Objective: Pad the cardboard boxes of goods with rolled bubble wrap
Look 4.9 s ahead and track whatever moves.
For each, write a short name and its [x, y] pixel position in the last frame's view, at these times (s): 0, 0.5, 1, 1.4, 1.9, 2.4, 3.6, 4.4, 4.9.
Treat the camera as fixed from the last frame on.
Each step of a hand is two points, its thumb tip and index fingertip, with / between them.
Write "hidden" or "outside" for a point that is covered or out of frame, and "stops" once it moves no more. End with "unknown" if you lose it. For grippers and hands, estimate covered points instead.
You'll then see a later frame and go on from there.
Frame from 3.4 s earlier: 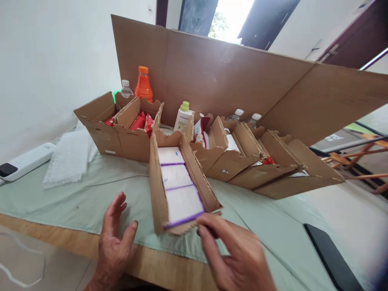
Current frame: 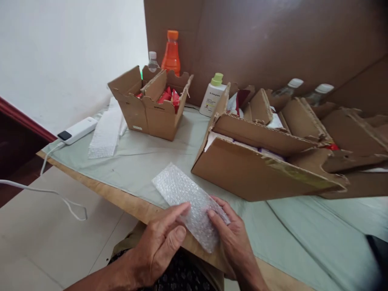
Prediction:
cardboard box of tissue packs: [264, 162] [264, 162] [264, 162] [264, 162] [264, 162] [264, 162] [264, 162] [219, 174] [193, 177]
bubble wrap sheet: [189, 204] [221, 213] [230, 219] [233, 222] [234, 245] [316, 133] [204, 101] stops
left hand: [181, 223]/[190, 202] [201, 215]/[212, 212] [194, 196]/[199, 185] [197, 199]/[201, 189] [184, 223]/[191, 236] [256, 103]/[274, 112] unknown
right hand: [208, 207]/[206, 196] [231, 219]/[223, 208] [276, 236]/[273, 224] [269, 236]/[269, 225] [284, 256]/[279, 250] unknown

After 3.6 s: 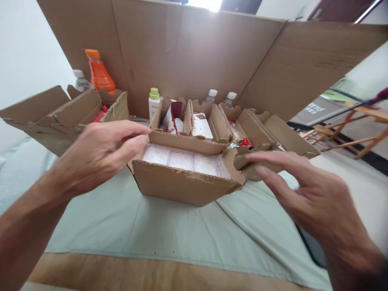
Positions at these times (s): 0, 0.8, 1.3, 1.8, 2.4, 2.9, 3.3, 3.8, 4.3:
cardboard box of tissue packs: [185, 171] [135, 199] [112, 208] [92, 189] [119, 157] [133, 129] [132, 124] stops
cardboard box of red snack bags: [94, 111] [94, 111] [94, 111] [94, 111] [94, 111] [94, 111] [94, 111] [75, 119] [33, 206]
right hand: [252, 169]/[242, 160] [192, 230]/[196, 186] [167, 192]/[167, 164] [140, 153]/[144, 135] [154, 162]/[150, 159] [154, 167]/[154, 163] [154, 167]/[151, 165] [95, 136]/[92, 124] [145, 203]/[134, 199]

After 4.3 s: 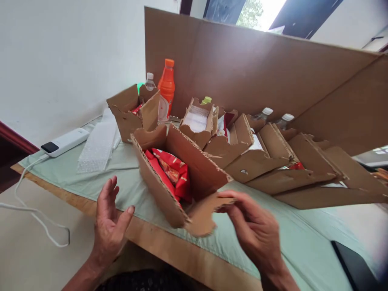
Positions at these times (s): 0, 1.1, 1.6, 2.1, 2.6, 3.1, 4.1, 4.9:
cardboard box of red snack bags: [179, 179] [249, 180] [249, 180] [243, 179] stops
bubble wrap sheet: [97, 147] [97, 147] [101, 146] [141, 212] [211, 237] [215, 242] [170, 211] [164, 208]
left hand: [132, 204]/[112, 181] [181, 194]/[177, 173] [106, 168]/[102, 160] [177, 221]/[177, 228] [170, 219]/[168, 205] [179, 213]/[175, 215] [159, 262]/[160, 219] [152, 242]/[163, 233]
right hand: [224, 200]/[217, 194] [239, 214]/[240, 213] [236, 211]/[238, 211] unknown

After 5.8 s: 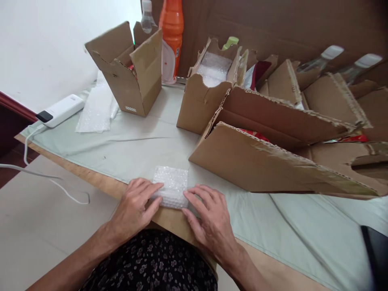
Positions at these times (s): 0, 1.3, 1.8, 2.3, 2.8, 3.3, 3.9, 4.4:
cardboard box of red snack bags: [282, 150] [282, 150] [282, 150] [282, 150] [265, 154] [258, 213] [194, 169] [167, 126]
bubble wrap sheet: [170, 188] hidden hidden hidden [291, 160] stops
left hand: [158, 194]/[165, 186] [206, 182]/[224, 153] [222, 166]/[257, 133] [228, 167]/[262, 132] [216, 162]/[206, 133] [188, 219]/[178, 183] [150, 152]/[141, 128] unknown

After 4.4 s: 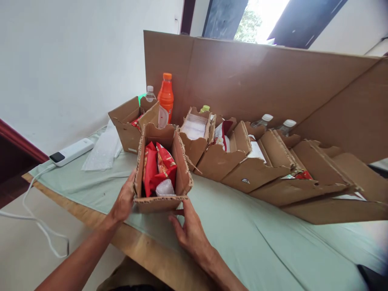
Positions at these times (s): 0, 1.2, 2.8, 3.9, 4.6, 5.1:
cardboard box of red snack bags: [161, 167] [163, 129] stops
cardboard box of red and pink snack bags: [133, 121] [133, 121] [172, 231] [231, 179] [218, 179] [218, 179]
bubble wrap sheet: [101, 150] [101, 150] [101, 150] [105, 146] [183, 229] [203, 239]
right hand: [174, 217]/[175, 191] [170, 193]/[166, 180] [219, 269]/[218, 226] [223, 219]/[228, 214] [214, 266]/[221, 230] [239, 231]/[245, 212]

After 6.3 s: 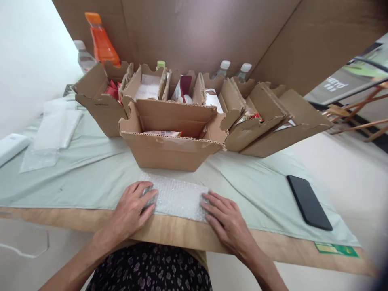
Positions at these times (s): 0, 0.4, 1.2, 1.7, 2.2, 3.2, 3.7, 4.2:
bubble wrap sheet: [177, 199] [178, 199] [172, 207] [210, 223] [201, 228] [199, 210] [198, 204] [194, 201]
left hand: [151, 200]/[157, 193] [150, 199]/[159, 193] [141, 192]/[141, 194] [204, 193]/[217, 177] [187, 256]/[206, 253] [184, 234]/[194, 232] [187, 218]/[191, 206] [183, 199]/[185, 195]
right hand: [207, 212]/[198, 206] [204, 194]/[196, 188] [201, 202]/[192, 194] [233, 248]/[236, 230] [226, 259]/[216, 250] [210, 234]/[200, 229] [208, 225]/[201, 215] [204, 219]/[198, 210]

